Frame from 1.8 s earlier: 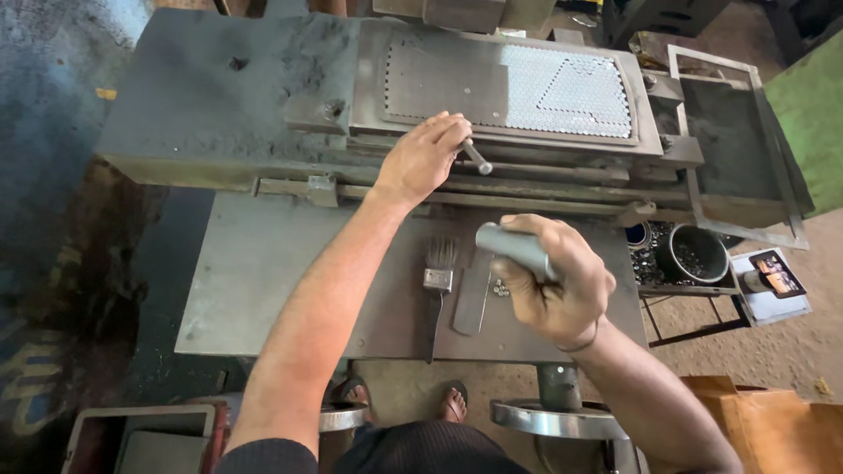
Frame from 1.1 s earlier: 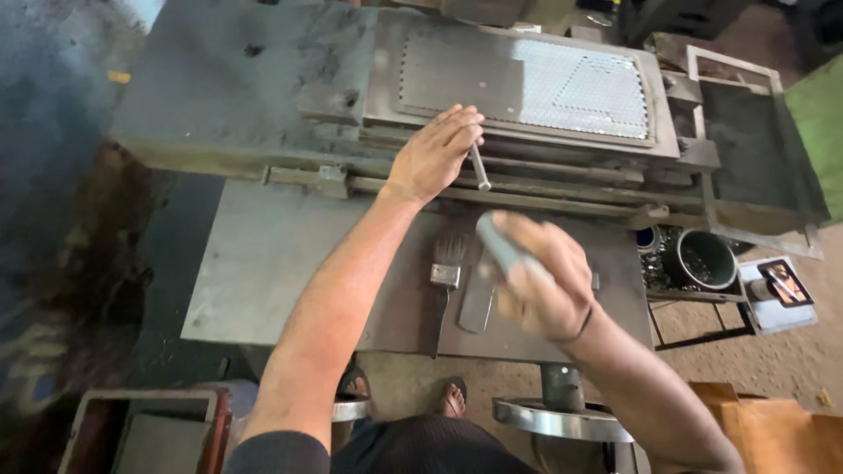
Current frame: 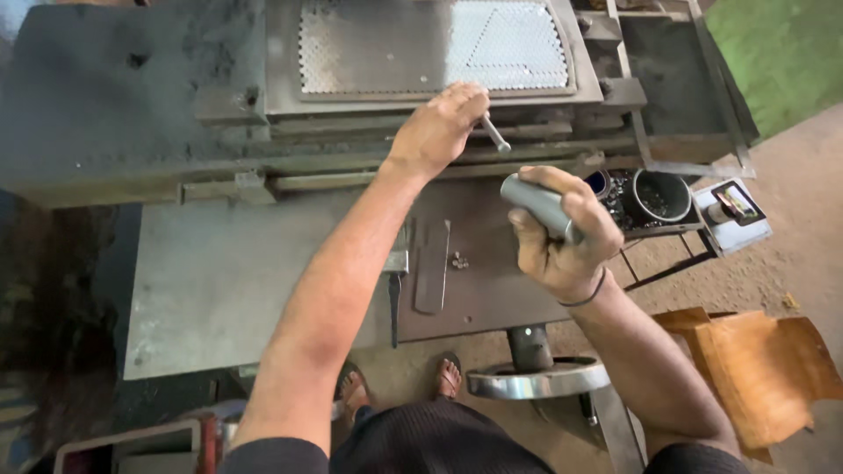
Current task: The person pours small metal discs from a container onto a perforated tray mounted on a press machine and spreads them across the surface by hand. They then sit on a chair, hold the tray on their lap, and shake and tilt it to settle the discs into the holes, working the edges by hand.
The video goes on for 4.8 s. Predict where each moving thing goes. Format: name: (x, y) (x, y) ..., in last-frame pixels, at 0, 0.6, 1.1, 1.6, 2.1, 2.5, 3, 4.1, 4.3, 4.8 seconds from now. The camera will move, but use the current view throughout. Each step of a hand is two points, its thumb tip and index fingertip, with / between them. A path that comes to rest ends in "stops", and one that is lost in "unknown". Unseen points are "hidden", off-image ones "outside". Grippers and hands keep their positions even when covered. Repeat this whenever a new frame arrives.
thin steel rod: (489, 128) (472, 249) (478, 266) stops
steel cylinder: (540, 205) (492, 236) (489, 254) stops
flat metal scraper blade: (432, 267) (432, 267) (432, 267) (442, 261) (434, 262) (428, 265) (443, 260) (282, 173) (298, 159) (319, 142)
left hand: (472, 116)/(484, 97) (483, 283)/(469, 286) (442, 298)/(413, 280) (434, 304)/(403, 275) (416, 301)/(395, 280) (412, 302)/(383, 272) (429, 279)/(415, 289) (273, 195)/(279, 221) (291, 168)/(305, 193) (310, 129)/(316, 150)
right hand: (515, 198)/(559, 184) (487, 254)/(502, 228) (535, 309)/(541, 290) (556, 343)/(562, 328) (544, 349)/(549, 335) (540, 355)/(545, 342) (545, 346)/(549, 336) (543, 334)/(549, 326) (543, 331)/(550, 323) (525, 319)/(530, 308)

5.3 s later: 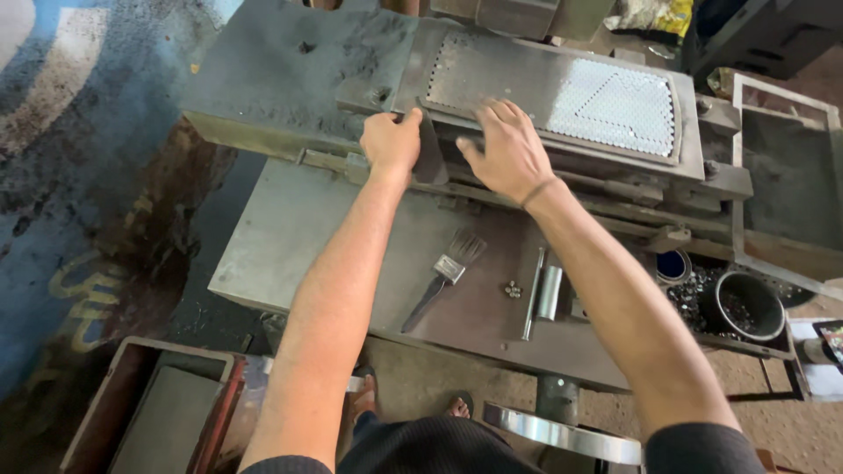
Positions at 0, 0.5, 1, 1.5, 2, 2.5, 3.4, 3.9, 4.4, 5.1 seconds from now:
flat metal scraper blade: (428, 147) (433, 154) (429, 156) (435, 153) (433, 156) (431, 158) (450, 158) (468, 173) (471, 163) (463, 163)
left hand: (422, 110)/(411, 124) (433, 95)/(404, 121) (429, 94)/(396, 117) (434, 89)/(411, 113) (430, 92)/(405, 110) (430, 94)/(404, 114) (430, 92)/(405, 123) (437, 106)/(417, 128) (436, 102)/(427, 122) (426, 106)/(416, 124)
right hand: (460, 141)/(472, 103) (446, 143)/(460, 88) (449, 137)/(460, 94) (460, 133)/(459, 92) (449, 139)/(443, 85) (445, 114)/(442, 83) (432, 86)/(429, 60) (442, 97)/(436, 76) (615, 82)/(636, 63) (609, 87)/(643, 64)

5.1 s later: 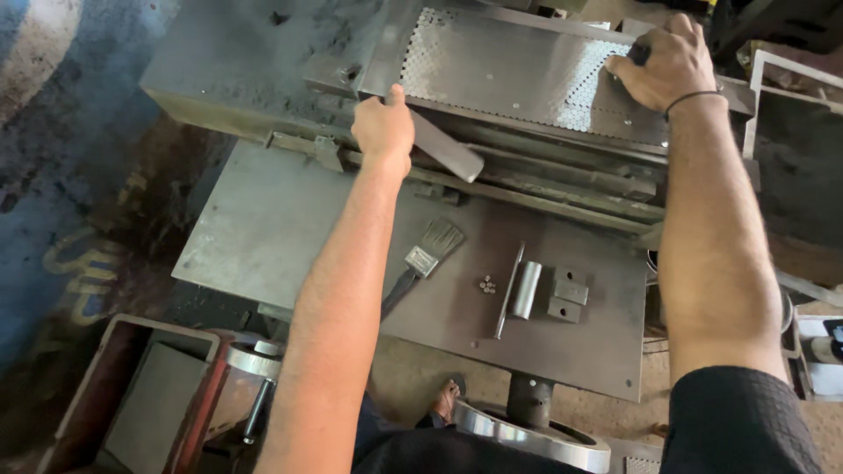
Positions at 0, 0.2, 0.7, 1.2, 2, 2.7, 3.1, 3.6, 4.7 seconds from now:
flat metal scraper blade: (441, 145) (437, 138) (440, 133) (436, 146) (396, 143) (379, 146) (384, 159) (398, 153) (383, 134)
left hand: (399, 82)/(391, 102) (399, 78)/(390, 99) (393, 75)/(388, 86) (397, 59)/(393, 86) (396, 65)/(384, 85) (398, 67)/(371, 82) (396, 98)/(395, 100) (387, 83)/(376, 95) (397, 78)/(377, 81)
right hand: (604, 62)/(645, 35) (607, 63)/(645, 46) (576, 60)/(612, 40) (435, 108)/(430, 83) (417, 107)/(404, 75) (408, 99)/(408, 79) (410, 98)/(406, 76) (410, 98)/(407, 76) (403, 104)/(409, 84)

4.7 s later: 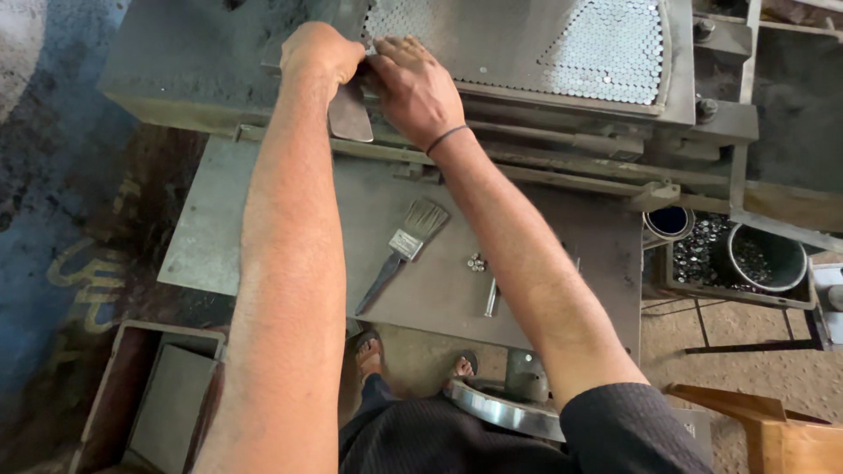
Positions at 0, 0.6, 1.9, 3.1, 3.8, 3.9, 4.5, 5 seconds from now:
flat metal scraper blade: (348, 111) (347, 105) (365, 94) (350, 229) (360, 239) stops
thin metal retaining frame: (514, 39) (515, 38) (531, 26) outside (814, 122) stops
left hand: (360, 50)/(340, 56) (360, 52)/(336, 53) outside/(366, 23) (382, 168)/(363, 177) (351, 116)/(340, 122) (342, 84)/(333, 89) (345, 33)/(338, 37) (358, 31)/(352, 35)
right hand: (368, 77)/(372, 55) (381, 78)/(379, 69) (697, 51)/(694, 65) outside (725, 184)/(740, 180) (649, 153)/(657, 147) (504, 63)/(463, 38) (503, 69)/(467, 48)

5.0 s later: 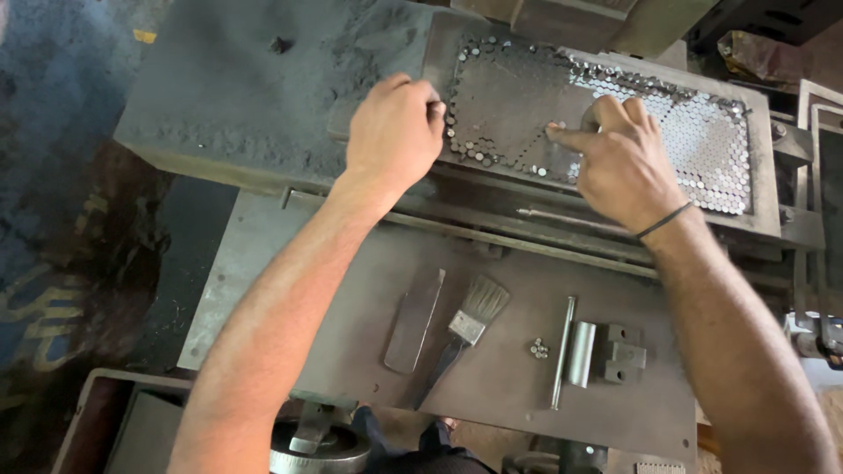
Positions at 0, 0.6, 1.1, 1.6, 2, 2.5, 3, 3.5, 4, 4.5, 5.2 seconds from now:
left hand: (440, 108)/(432, 110) (434, 109)/(430, 108) (430, 137)/(424, 138) (385, 168)/(380, 167) (309, 228)/(303, 223) (282, 284)/(277, 280) (277, 307)/(271, 301) (270, 320)/(266, 315) (259, 338)/(255, 332) (246, 381)/(239, 376) (368, 407)/(364, 404)
right hand: (590, 163)/(552, 136) (554, 137)/(557, 123) (550, 138)/(555, 118) (550, 132)/(551, 119) (623, 151)/(600, 143) (610, 174)/(584, 163) (582, 168)/(586, 151) (581, 164)/(588, 149) (603, 142)/(607, 133) (841, 368)/outside outside/(620, 468)

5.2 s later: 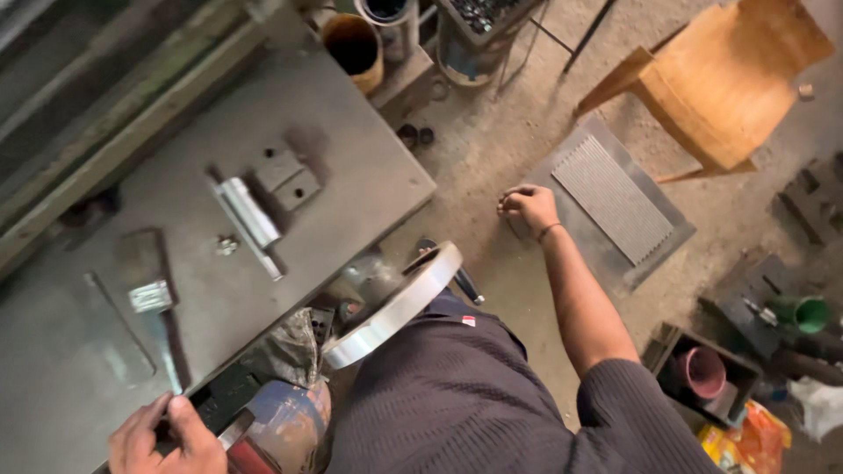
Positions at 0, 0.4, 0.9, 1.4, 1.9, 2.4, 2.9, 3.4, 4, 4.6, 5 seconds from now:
square metal tray: hidden hidden hidden hidden hidden hidden hidden outside (178, 239) (118, 200) (161, 198)
left hand: (174, 403)/(169, 405) (172, 436)/(168, 433) (163, 464)/(155, 464) unknown
right hand: (506, 199)/(503, 196) (484, 201)/(490, 201) (468, 205)/(472, 202) (491, 275)/(492, 273) (489, 299)/(494, 291) (491, 307)/(496, 297) (539, 229)/(541, 218) (402, 133)/(388, 127) (265, 269)/(229, 230) (181, 145)/(202, 171) (196, 199)/(184, 110)

